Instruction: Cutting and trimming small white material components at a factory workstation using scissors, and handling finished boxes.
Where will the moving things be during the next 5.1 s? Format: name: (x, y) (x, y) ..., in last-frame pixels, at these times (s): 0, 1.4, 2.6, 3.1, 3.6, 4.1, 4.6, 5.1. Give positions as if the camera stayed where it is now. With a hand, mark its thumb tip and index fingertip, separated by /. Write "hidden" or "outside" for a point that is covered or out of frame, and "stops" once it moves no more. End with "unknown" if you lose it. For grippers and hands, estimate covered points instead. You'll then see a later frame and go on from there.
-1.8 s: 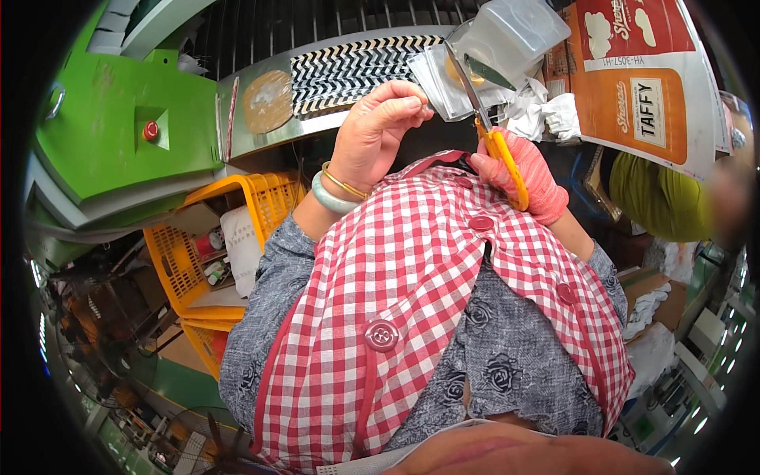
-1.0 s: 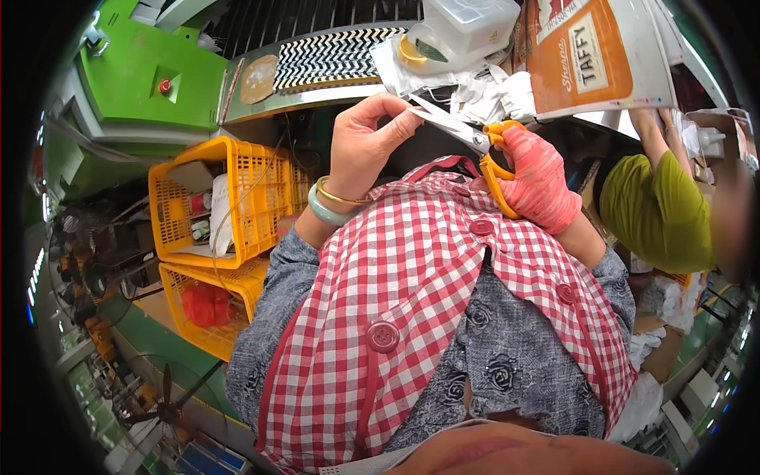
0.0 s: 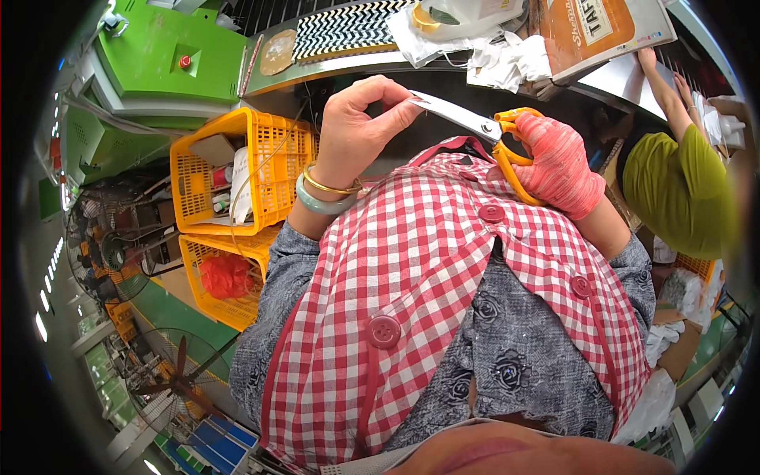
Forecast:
yellow-handled scissors: (489, 129) (494, 130) (503, 102) (494, 101) stops
left hand: (420, 107)/(412, 103) (425, 112)/(418, 107) (401, 83)/(412, 75) (405, 61)/(422, 64) (410, 64)/(426, 60) (408, 62)/(424, 63) (411, 59)/(427, 58) (420, 59)/(438, 62)
right hand: (501, 157)/(510, 124) (504, 153)/(512, 120) (497, 145)/(517, 98) (500, 134)/(517, 93) (494, 139)/(512, 95) (491, 139)/(508, 96) (492, 136)/(507, 98) (498, 141)/(513, 106)

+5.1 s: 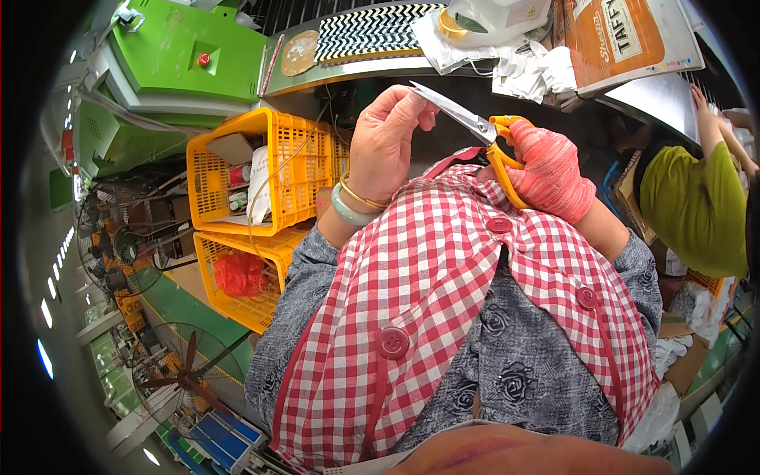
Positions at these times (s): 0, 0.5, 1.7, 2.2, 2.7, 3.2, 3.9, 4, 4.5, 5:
yellow-handled scissors: (486, 132) (492, 124) (488, 135) (493, 138) (500, 135) (501, 141) (494, 152) (496, 125) (469, 150) (478, 138)
left hand: (412, 97)/(429, 99) (418, 93)/(432, 100) (420, 114)/(427, 112) (425, 116)/(433, 117) (448, 126)/(458, 137) (455, 131)/(468, 137) (451, 148)/(457, 154) (442, 162)/(447, 171) (415, 154)/(426, 158) (408, 146)/(424, 158)
right hand: (490, 165)/(505, 130) (492, 160)/(507, 128) (489, 170)/(505, 130) (496, 167)/(510, 132) (500, 170)/(509, 127) (508, 182)/(512, 133) (495, 192)/(496, 142) (501, 163)/(501, 137) (478, 175)/(486, 134) (471, 178)/(489, 123)

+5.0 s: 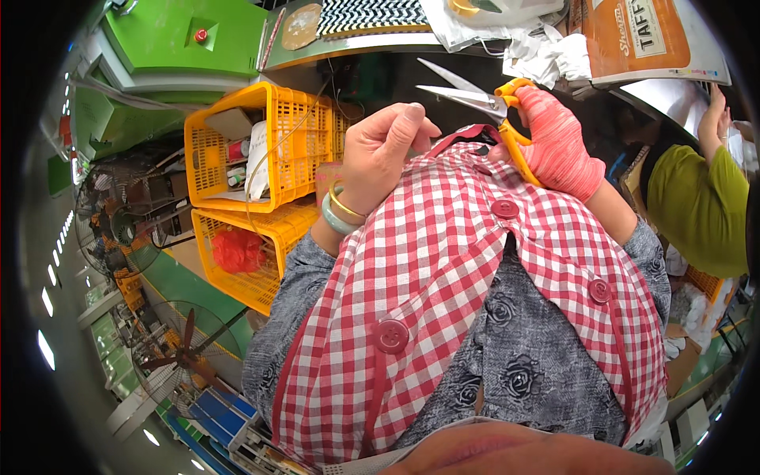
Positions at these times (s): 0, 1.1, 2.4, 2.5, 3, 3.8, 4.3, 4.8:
yellow-handled scissors: (496, 107) (476, 109) (474, 115) (492, 80) (541, 83) (491, 102) (490, 109) (507, 101)
left hand: (415, 110)/(433, 126) (413, 102)/(420, 129) (409, 114)/(437, 136) (414, 114)/(436, 144) (472, 106)/(485, 101) (389, 97)/(392, 93) (431, 86)/(430, 95) (448, 78)/(443, 96)
right hand: (487, 153)/(508, 92) (483, 138)/(497, 90) (476, 140)/(496, 92) (485, 118)/(512, 78) (559, 110)/(557, 84) (475, 148)/(493, 106) (480, 148)/(496, 103) (493, 141)/(506, 105)

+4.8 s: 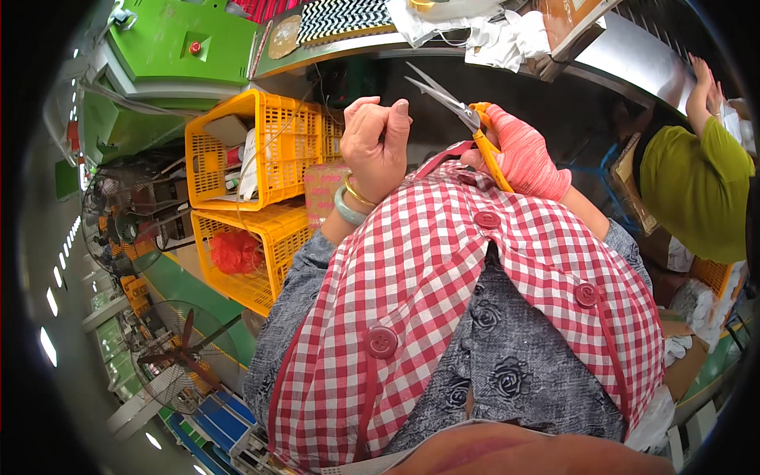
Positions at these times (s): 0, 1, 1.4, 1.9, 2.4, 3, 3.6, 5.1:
yellow-handled scissors: (470, 118) (496, 134) (499, 135) (499, 136) (502, 138) (502, 134) stops
left hand: (404, 106)/(402, 122) (434, 124)/(428, 125) (437, 123)/(436, 123) (438, 125)/(442, 128) (443, 125)/(445, 128) (441, 122)/(443, 125) stops
right hand: (456, 161)/(472, 120) (504, 152)/(517, 115) (507, 154)/(518, 120) (506, 157)/(515, 128) (506, 167)/(515, 133) (507, 163)/(519, 124) (508, 161)/(517, 126) (503, 158)/(514, 126)

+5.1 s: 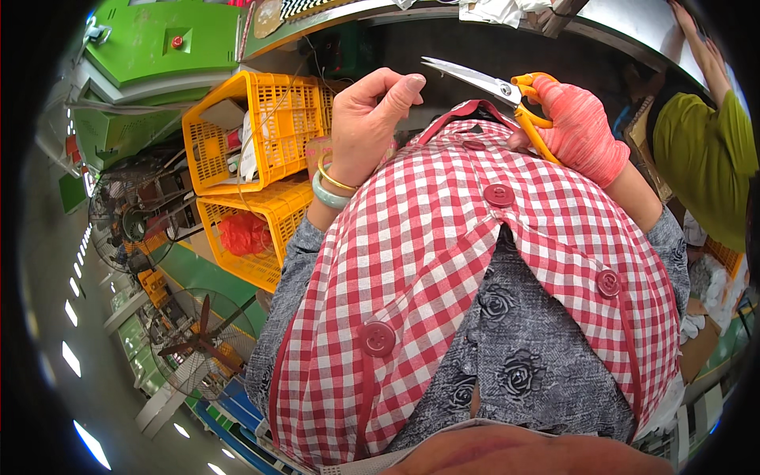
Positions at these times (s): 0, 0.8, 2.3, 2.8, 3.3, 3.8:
yellow-handled scissors: (509, 93) (511, 90) (511, 11) (538, 27) (544, 36) (535, 38)
left hand: (418, 83)/(420, 95) (392, 99)/(399, 98) (468, 87)/(462, 106) (514, 94)/(498, 106) (515, 99)/(493, 114) (509, 102)/(483, 119)
right hand: (509, 128)/(521, 87) (502, 135)/(523, 90) (490, 86)/(480, 94) (524, 96)/(518, 103) (536, 103)/(516, 99) (534, 107)/(507, 99)

